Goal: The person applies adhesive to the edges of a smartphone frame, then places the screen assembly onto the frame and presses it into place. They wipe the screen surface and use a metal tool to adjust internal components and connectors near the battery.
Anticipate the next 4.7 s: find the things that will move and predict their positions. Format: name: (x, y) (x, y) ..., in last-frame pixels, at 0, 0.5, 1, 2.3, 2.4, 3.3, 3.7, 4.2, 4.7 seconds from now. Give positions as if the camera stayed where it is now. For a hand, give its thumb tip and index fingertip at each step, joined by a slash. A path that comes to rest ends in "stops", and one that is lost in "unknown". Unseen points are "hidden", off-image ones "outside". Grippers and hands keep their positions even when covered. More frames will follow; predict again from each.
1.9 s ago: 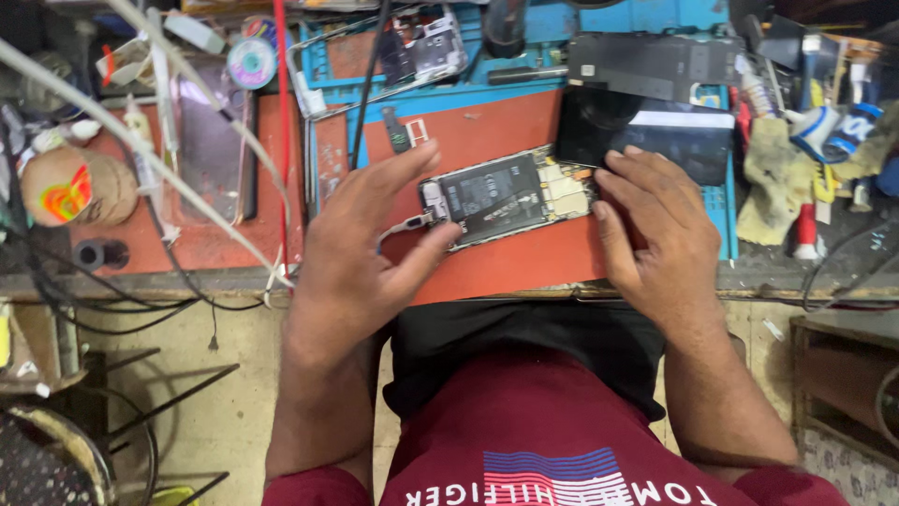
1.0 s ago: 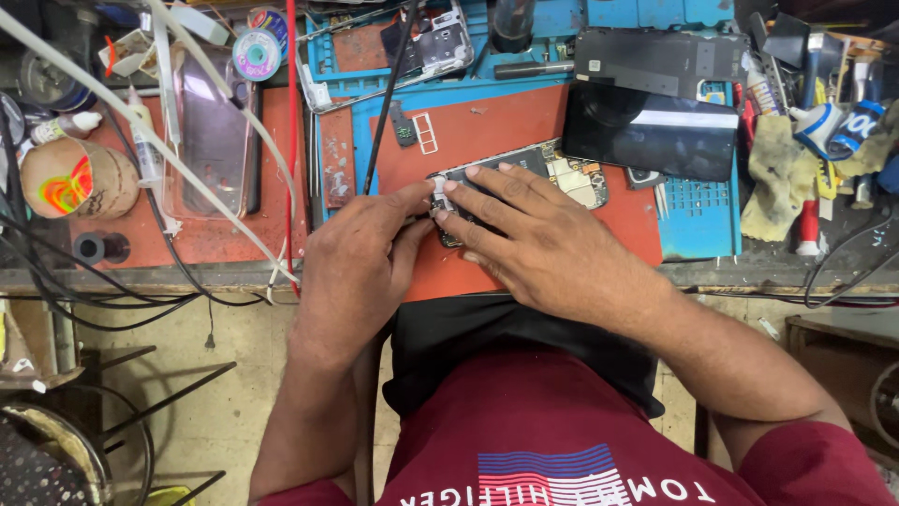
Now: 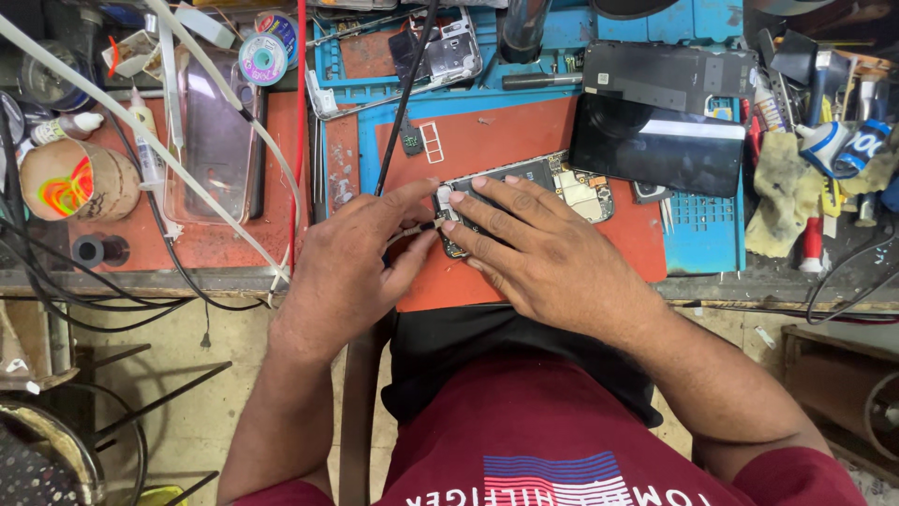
opened smartphone frame: (525, 202) (523, 203) (519, 199) (513, 195) (518, 196) (589, 274) (599, 266) (588, 216) (575, 215)
white charging cable: (419, 229) (413, 230) (416, 226) (373, 286) (376, 290) (391, 310) stops
left hand: (429, 238)/(427, 184) (430, 235)/(426, 178) (429, 236)/(425, 175) (391, 278)/(395, 217) (406, 299)/(395, 239) (562, 341)/(582, 328) (602, 289)/(626, 247) (595, 223)/(602, 194) (580, 225)/(587, 184)
right hand: (473, 267)/(448, 221) (472, 267)/(444, 218) (498, 262)/(489, 206) (503, 250)/(464, 137) (503, 250)/(464, 134) (626, 317)/(611, 299) (632, 282)/(624, 269) (632, 199)/(663, 162) (621, 200)/(636, 175)

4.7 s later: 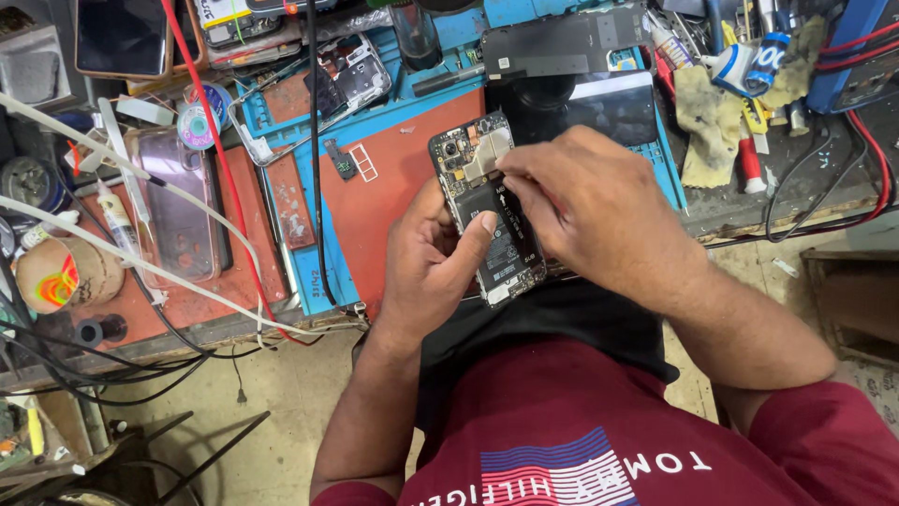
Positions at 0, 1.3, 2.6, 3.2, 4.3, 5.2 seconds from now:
opened smartphone frame: (487, 209) (490, 206) (538, 229) (441, 220) (447, 198) (452, 195)
blue and white glue tube: (750, 66) (750, 66) (750, 66) (744, 62) (586, 247) (471, 270)
left hand: (489, 218)/(487, 180) (487, 214)/(487, 175) (544, 280)/(544, 180) (366, 202)/(466, 165) (391, 198)/(462, 159) (399, 189)/(474, 176)
right hand: (514, 186)/(513, 162) (521, 166)/(521, 118) (645, 191)/(672, 125) (742, 94)/(750, 22) (573, 271)/(573, 235) (447, 274)/(426, 260)

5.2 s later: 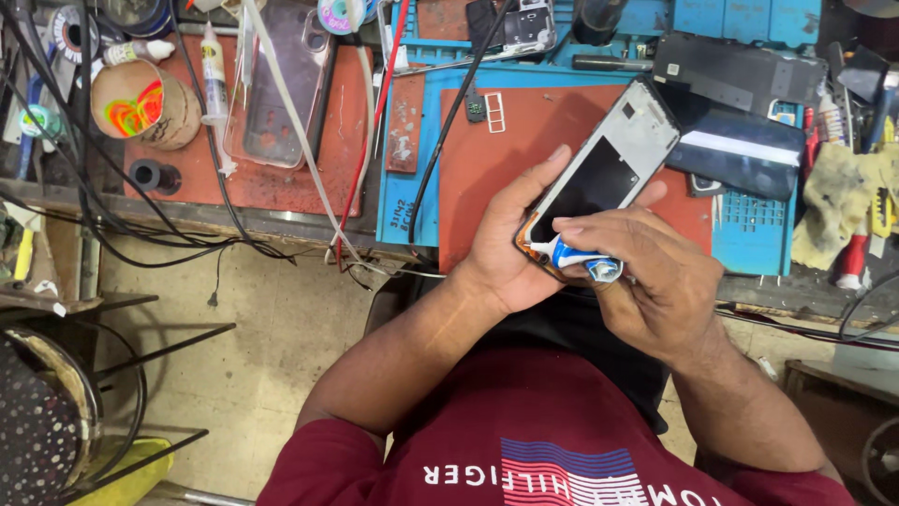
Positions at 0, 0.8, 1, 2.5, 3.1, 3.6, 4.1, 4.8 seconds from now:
blue and white glue tube: (582, 259) (581, 257) (583, 257) (582, 254) (585, 247) (594, 238) (608, 227) (637, 208)
left hand: (555, 150)/(637, 169) (557, 154)/(635, 170) (559, 153)/(633, 171) (561, 154)/(640, 173) (559, 153)/(638, 175) (559, 155)/(616, 176) (559, 162)/(611, 176) (564, 169)/(616, 181)
right hand: (579, 251)/(575, 229) (590, 242)/(570, 228) (595, 241)/(571, 227) (585, 236)/(574, 227) (592, 230)/(578, 218) (597, 224)/(588, 211) (613, 214)/(603, 200) (653, 197)/(637, 176)

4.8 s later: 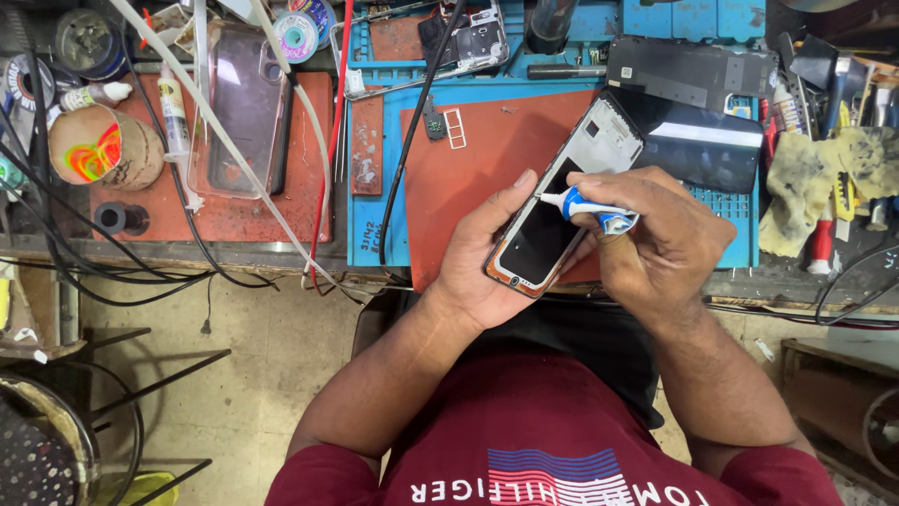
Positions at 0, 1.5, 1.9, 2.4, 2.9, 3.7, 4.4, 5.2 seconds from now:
opened smartphone frame: (565, 194) (571, 209) stops
blue and white glue tube: (593, 211) (660, 164) (674, 152) (687, 144) (694, 144) (694, 153) (698, 165) (708, 179)
left hand: (521, 175)/(573, 184) (535, 182)/(608, 184) (533, 186)/(604, 187) (533, 189)/(603, 188) (530, 187)/(601, 187) (528, 190)/(603, 193) (525, 186)/(598, 187) (523, 183)/(596, 177)
right hand: (608, 198)/(587, 180) (648, 155)/(657, 141) (656, 143)/(674, 127) (668, 138)/(691, 118) (671, 137)/(694, 124) (669, 144)/(695, 128) (676, 158)/(702, 139) (687, 171)/(711, 150)

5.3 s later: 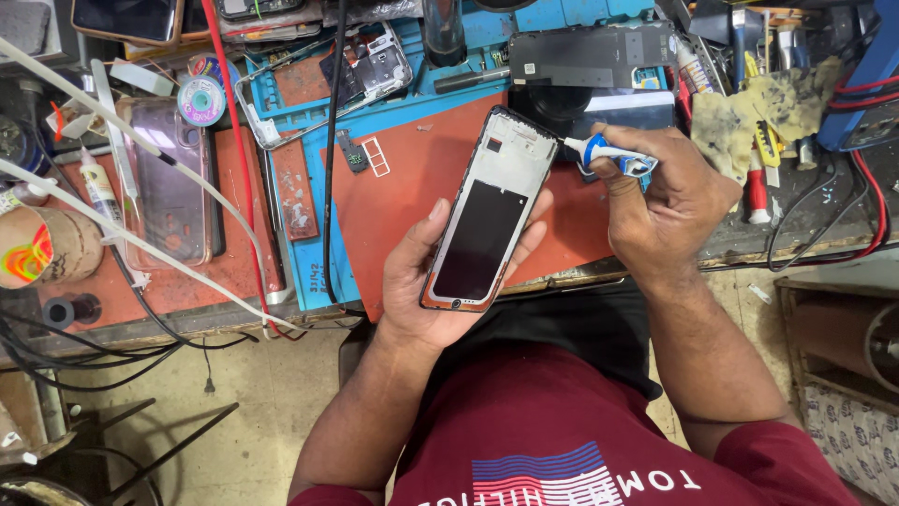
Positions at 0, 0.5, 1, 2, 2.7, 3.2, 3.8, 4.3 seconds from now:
opened smartphone frame: (490, 209) (487, 208) (487, 207) (485, 203) (482, 198) (480, 197) (479, 193) (474, 192)
blue and white glue tube: (615, 156) (612, 167) (603, 186) (583, 213) (565, 229) (553, 242) (536, 264) (522, 287)
left hand: (436, 199)/(510, 174) (434, 199)/(506, 172) (432, 200)/(504, 172) (429, 199)/(493, 178) (427, 194)/(502, 166) (425, 193)/(500, 176) (424, 192)/(496, 175) (419, 188)/(493, 163)
right hand: (597, 149)/(612, 128) (594, 161)/(608, 145) (599, 174)/(597, 160) (606, 212)/(581, 184) (583, 216)/(566, 205) (576, 226)/(555, 216) (565, 253)/(542, 237) (553, 272)/(527, 256)

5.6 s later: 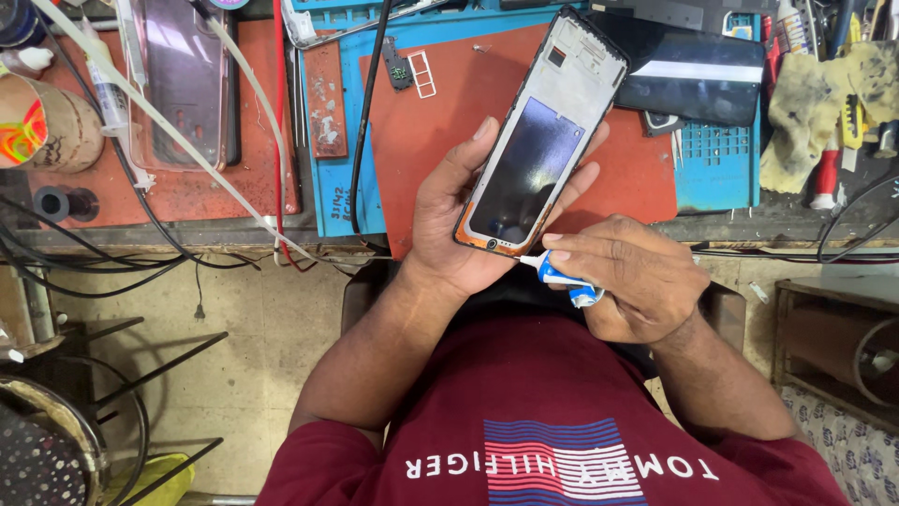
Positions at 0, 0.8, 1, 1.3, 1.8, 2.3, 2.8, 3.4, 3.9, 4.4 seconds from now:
opened smartphone frame: (542, 135) (540, 135) (523, 147) (490, 156) (499, 189) (505, 223) (553, 217) (596, 266) (579, 280) (574, 287)
black screen assembly: (680, 72) (680, 72) (680, 72) (680, 72) (682, 59) (735, 32) (781, 138) (632, 294) (610, 301) (609, 308)
blue and white glue tube: (566, 278) (587, 265) (810, 139) outside outside stops
left hand: (481, 119)/(565, 117) (477, 122)/(563, 115) (454, 129)/(541, 121) (420, 149)/(502, 119) (424, 189)/(525, 122) (456, 258)/(521, 132) (545, 280)/(538, 117) (562, 349)/(561, 161) (568, 365)/(583, 203) (569, 365)/(584, 206)
right hand: (591, 275)/(560, 246) (590, 253)/(580, 239) (767, 151)/(803, 131) (815, 75)/outside (718, 129)/outside (752, 125)/outside (896, 213)/(752, 142) (635, 336)/(667, 291) (616, 339)/(643, 296) (615, 343)/(639, 301)

